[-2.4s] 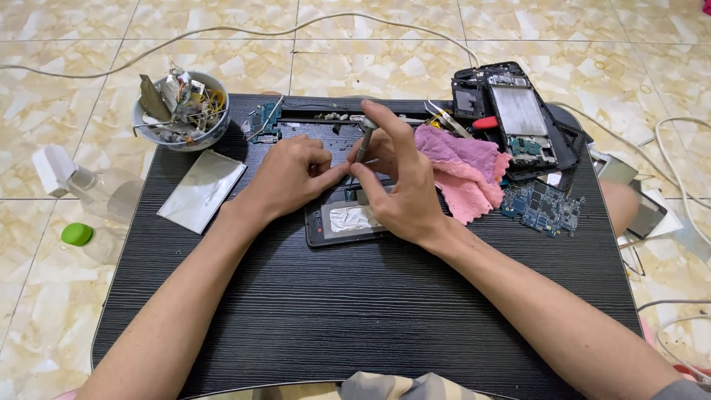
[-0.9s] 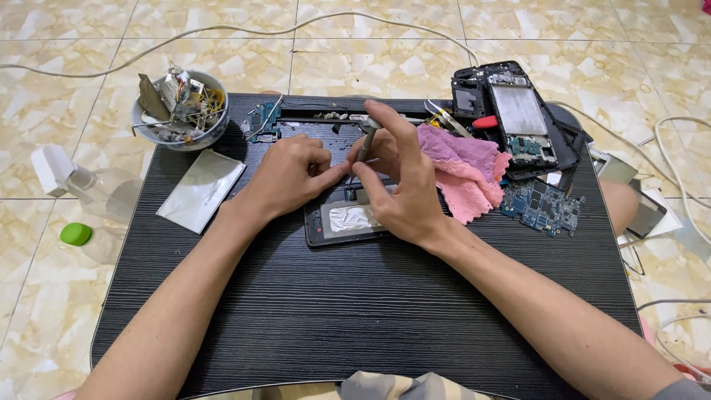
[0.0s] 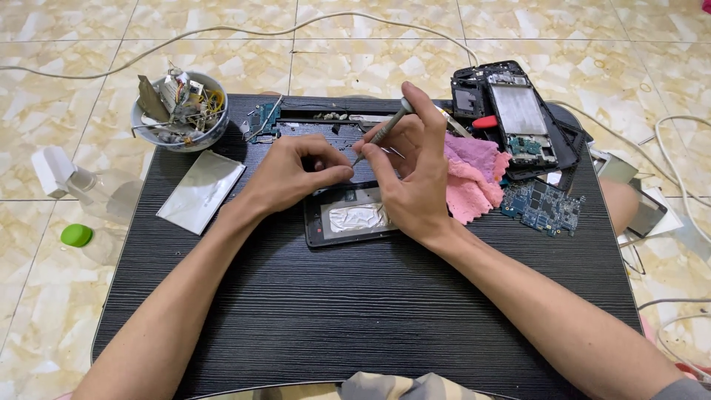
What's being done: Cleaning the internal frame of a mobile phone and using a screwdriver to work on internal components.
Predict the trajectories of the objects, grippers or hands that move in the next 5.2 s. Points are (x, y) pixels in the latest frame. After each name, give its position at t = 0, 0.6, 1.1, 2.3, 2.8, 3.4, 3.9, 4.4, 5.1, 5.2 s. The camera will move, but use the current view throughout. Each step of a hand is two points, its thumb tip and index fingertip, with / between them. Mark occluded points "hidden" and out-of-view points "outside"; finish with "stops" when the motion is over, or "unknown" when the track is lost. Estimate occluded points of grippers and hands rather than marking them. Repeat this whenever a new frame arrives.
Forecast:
opened black phone with silver inner plate: (357, 214) (357, 214) (359, 213) (366, 224) (350, 217) (354, 202) (350, 200) (346, 210) (365, 214) (365, 215)
gray precision screwdriver: (381, 133) (381, 133) (391, 151) (379, 161) (380, 160) (418, 142) (417, 140) stops
left hand: (347, 176)/(349, 169) (326, 137)/(327, 137) (321, 204)/(324, 178) (341, 180)/(344, 161) (327, 174)/(327, 171) (341, 189)/(336, 173) (355, 199)/(367, 166) (360, 204)/(368, 157) (380, 209)/(373, 154) (382, 210)/(373, 153)
right hand: (368, 145)/(413, 82) (367, 145)/(411, 82) (378, 163)/(420, 109) (366, 177)/(393, 107) (368, 178)/(391, 111) (404, 144)/(453, 92) (402, 145)/(447, 94) (389, 152)/(437, 93) (401, 152)/(434, 91) (400, 152)/(434, 90)

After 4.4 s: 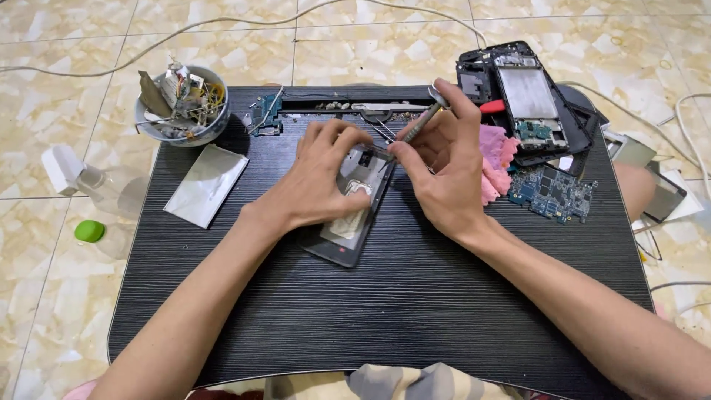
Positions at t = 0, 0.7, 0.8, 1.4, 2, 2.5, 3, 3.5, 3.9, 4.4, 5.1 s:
opened black phone with silver inner plate: (352, 204) (372, 209) stops
gray precision screwdriver: (414, 129) (417, 129) (417, 129) (408, 131) (398, 135) (403, 131) (405, 133) stops
left hand: (366, 198)/(373, 151) (387, 202)/(379, 147) (389, 204)/(378, 146) (388, 204)/(369, 145) (387, 205)/(358, 146) (387, 204)/(359, 146) (386, 194)/(346, 154) stops
right hand: (395, 145)/(442, 82) (406, 144)/(439, 80) (405, 144)/(439, 79) (397, 145)/(419, 81) (385, 147)/(397, 94) (384, 143)/(408, 84) (383, 150)/(409, 87) (388, 145)/(406, 91) (392, 147)/(413, 87) (392, 149)/(410, 93) (391, 149)/(413, 93)

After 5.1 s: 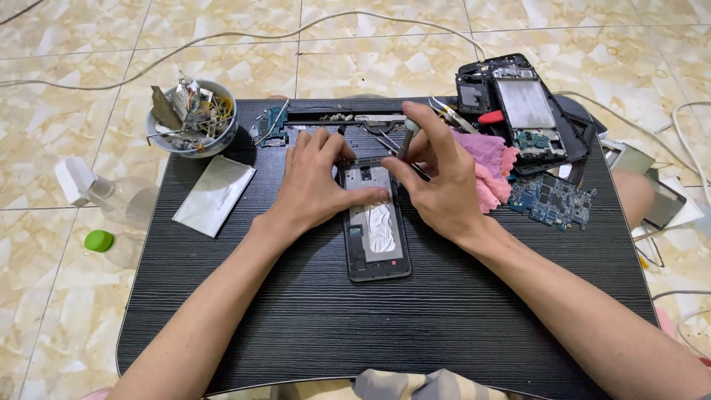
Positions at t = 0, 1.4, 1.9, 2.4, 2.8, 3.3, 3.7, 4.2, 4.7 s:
gray precision screwdriver: (404, 146) (404, 148) (411, 142) (411, 140) (413, 140) (412, 140) (418, 140) (419, 136) (421, 124)
left hand: (385, 198)/(352, 163) (385, 197)/(351, 163) (385, 198)/(352, 163) (385, 199)/(350, 163) (384, 197)/(350, 162) (384, 198)/(349, 162) (384, 198)/(350, 161) (371, 173)/(367, 169) (333, 149)/(332, 147)
right hand: (391, 158)/(412, 104) (391, 161)/(410, 103) (398, 157)/(427, 93) (403, 154)/(425, 92) (399, 150)/(428, 91) (407, 157)/(427, 92) (403, 154)/(437, 92) (400, 148)/(442, 93) (402, 134)/(443, 79)

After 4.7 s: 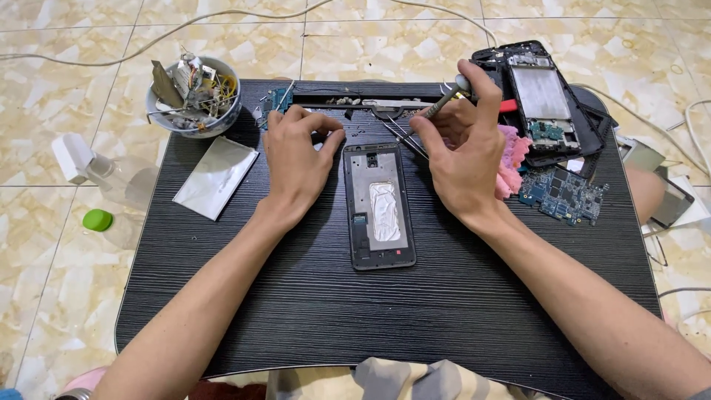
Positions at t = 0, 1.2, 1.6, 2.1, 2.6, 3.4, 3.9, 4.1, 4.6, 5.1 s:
gray precision screwdriver: (434, 110) (411, 116) (412, 111) (414, 112) (415, 115) (412, 118) (412, 117) (412, 117) (414, 110) (420, 113)
left hand: (340, 134)/(339, 132) (388, 175)/(372, 147) (392, 187)/(374, 150) (391, 189)/(375, 151) (391, 190)/(376, 151) (391, 189)/(376, 153) (393, 185)/(375, 151) (394, 185)/(375, 152) (390, 188)/(376, 152) (392, 191)/(376, 153)
right hand: (414, 120)/(461, 62) (397, 120)/(419, 68) (406, 123)/(425, 60) (401, 129)/(424, 65) (399, 130)/(430, 66) (397, 132)/(419, 71) (400, 129)/(429, 66) (401, 133)/(428, 66) (397, 134)/(428, 62) (404, 134)/(437, 66)

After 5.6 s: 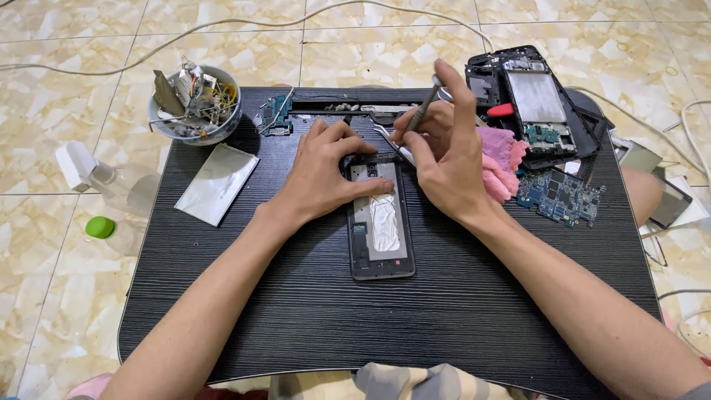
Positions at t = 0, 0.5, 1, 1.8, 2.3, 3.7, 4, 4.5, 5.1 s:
left hand: (389, 193)/(373, 156) (385, 179)/(376, 154) stops
right hand: (407, 137)/(439, 64) (412, 133)/(448, 62) (412, 132)/(449, 61) (410, 134)/(444, 63) (397, 137)/(427, 72) (414, 136)/(448, 62) (413, 137)/(446, 62) (416, 134)/(452, 61) (416, 134)/(454, 60)

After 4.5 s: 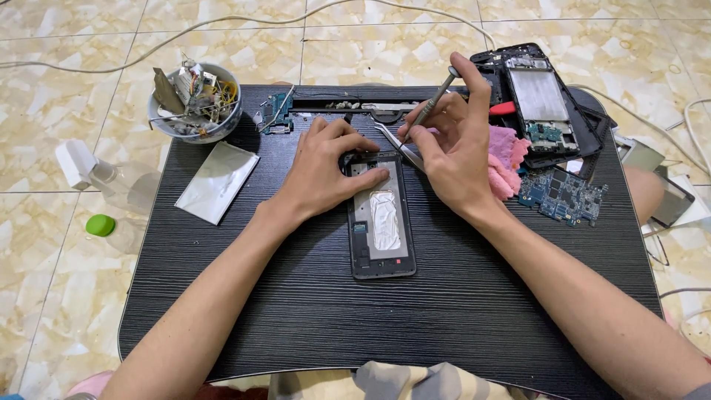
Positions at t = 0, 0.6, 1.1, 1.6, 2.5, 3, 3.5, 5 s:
gray precision screwdriver: (427, 110) (429, 109) (428, 108) (427, 107) (430, 107) (415, 114) (405, 117) (388, 131)
left hand: (385, 177)/(377, 153) (386, 177)/(376, 154) (385, 176)/(377, 154) (388, 167)/(382, 151) (343, 130)/(345, 120) (365, 158)/(366, 154) stops
right hand: (416, 131)/(453, 57) (417, 131)/(455, 57) (417, 131)/(454, 57) (406, 134)/(456, 60) (410, 129)/(458, 61) (396, 138)/(435, 67) (388, 143)/(420, 73) (382, 144)/(397, 82)

